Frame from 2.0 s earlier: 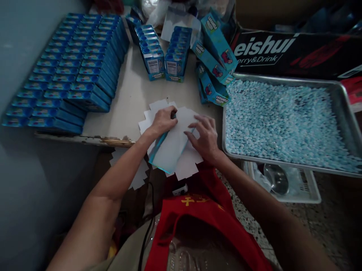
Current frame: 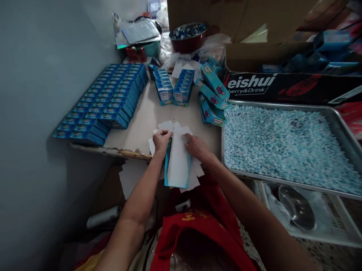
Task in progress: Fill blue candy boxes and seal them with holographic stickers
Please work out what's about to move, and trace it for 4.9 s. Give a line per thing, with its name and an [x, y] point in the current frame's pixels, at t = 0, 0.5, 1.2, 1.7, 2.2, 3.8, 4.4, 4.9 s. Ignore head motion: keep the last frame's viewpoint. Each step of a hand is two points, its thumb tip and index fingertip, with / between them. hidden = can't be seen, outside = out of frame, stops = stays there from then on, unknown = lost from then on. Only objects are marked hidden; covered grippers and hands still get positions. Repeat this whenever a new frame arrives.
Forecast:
blue and white cardboard display box: [178, 160] [181, 160] [181, 160] [181, 163] [176, 164] [211, 63] stops
blue and white cardboard display box: [195, 173] [195, 173] [195, 173] [195, 173] [195, 173] [195, 173] [177, 150] [176, 161]
left hand: [172, 133]/[171, 132] [175, 139]/[173, 133] [168, 130]/[168, 132] [174, 141]/[176, 137] [169, 142]/[170, 140] [165, 134]/[159, 125] [154, 123]/[148, 120] unknown
right hand: [188, 143]/[183, 136] [190, 143]/[189, 136] [183, 139]/[183, 132] [184, 145]/[180, 135] [176, 142]/[176, 139] unknown

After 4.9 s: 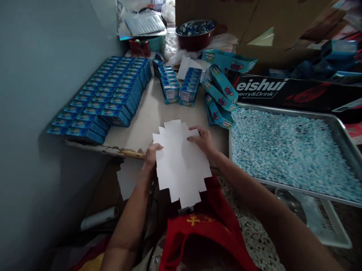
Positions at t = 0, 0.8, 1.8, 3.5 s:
right hand: [188, 138]/[188, 131] [188, 129]/[183, 125] [192, 131]/[190, 125] [183, 136]/[180, 127]

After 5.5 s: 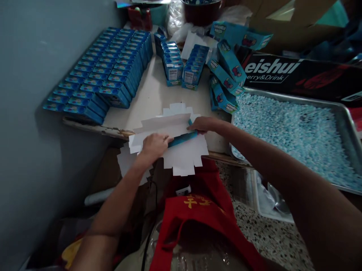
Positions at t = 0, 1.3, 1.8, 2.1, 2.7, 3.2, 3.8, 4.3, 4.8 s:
blue and white cardboard display box: [164, 134] [164, 132] [166, 133] [171, 129] [172, 130] [164, 130] [166, 133] [169, 136] [170, 138]
left hand: [171, 139]/[168, 146] [168, 146]/[163, 145] [161, 146]/[157, 145] [157, 143]/[158, 144] [167, 118]/[173, 110] [167, 133]/[163, 141] [171, 143]/[163, 143] [168, 146]/[165, 147] [170, 148]/[168, 148]
right hand: [186, 130]/[196, 136] [178, 142]/[181, 138] [178, 143]/[180, 140] [179, 144]/[183, 143] [183, 131]/[180, 133] [174, 129]/[170, 131] [175, 140]/[176, 139] [176, 138]/[180, 139] [179, 128]/[177, 127]

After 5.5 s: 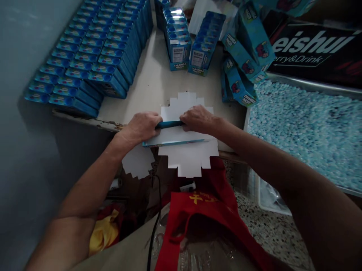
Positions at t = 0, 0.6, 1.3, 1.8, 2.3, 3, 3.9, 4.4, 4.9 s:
blue and white cardboard display box: [174, 133] [176, 131] [189, 140] [192, 143] [189, 145] [193, 149] [197, 147] [195, 147] [200, 150]
left hand: [157, 128]/[160, 126] [161, 124]/[165, 120] [183, 114]/[184, 112] [181, 117]/[185, 113] [187, 120]/[189, 116] [189, 119]/[186, 116] [184, 118]/[186, 116] [183, 119]/[185, 119] [174, 130]/[182, 135]
right hand: [185, 125]/[186, 126] [182, 118]/[180, 118] [203, 127]/[205, 118] [205, 125]/[205, 113] [205, 128]/[203, 119] [201, 121]/[197, 117] [195, 119]/[193, 115] [193, 118]/[192, 116] [190, 115]/[190, 117]

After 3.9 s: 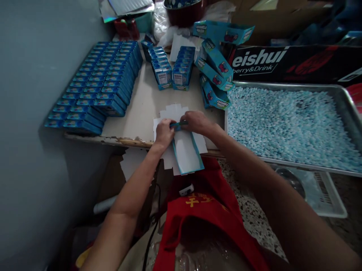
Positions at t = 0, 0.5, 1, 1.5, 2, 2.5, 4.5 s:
blue and white cardboard display box: [186, 149] [184, 149] [186, 149] [185, 149] [180, 123] hidden [225, 11]
left hand: [173, 127]/[175, 125] [173, 128]/[175, 127] [164, 137]/[172, 140] [174, 137]/[168, 139] [144, 124]/[154, 123] [166, 122]/[160, 106] [146, 130]/[152, 122]
right hand: [182, 126]/[181, 123] [181, 126]/[181, 125] [178, 124]/[178, 125] [176, 125]/[176, 128] [200, 91]/[194, 90] unknown

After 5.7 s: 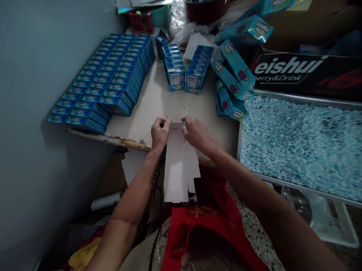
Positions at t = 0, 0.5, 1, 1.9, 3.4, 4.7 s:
blue and white cardboard display box: [179, 162] [179, 164] [163, 163] [178, 137] [190, 132] [186, 136]
left hand: [169, 119]/[168, 125] [171, 132]/[173, 128] [166, 132]/[165, 120] [177, 138]/[173, 137] [172, 121]/[176, 125] [176, 144]/[172, 143]
right hand: [185, 126]/[181, 120] [175, 131]/[177, 131] unknown

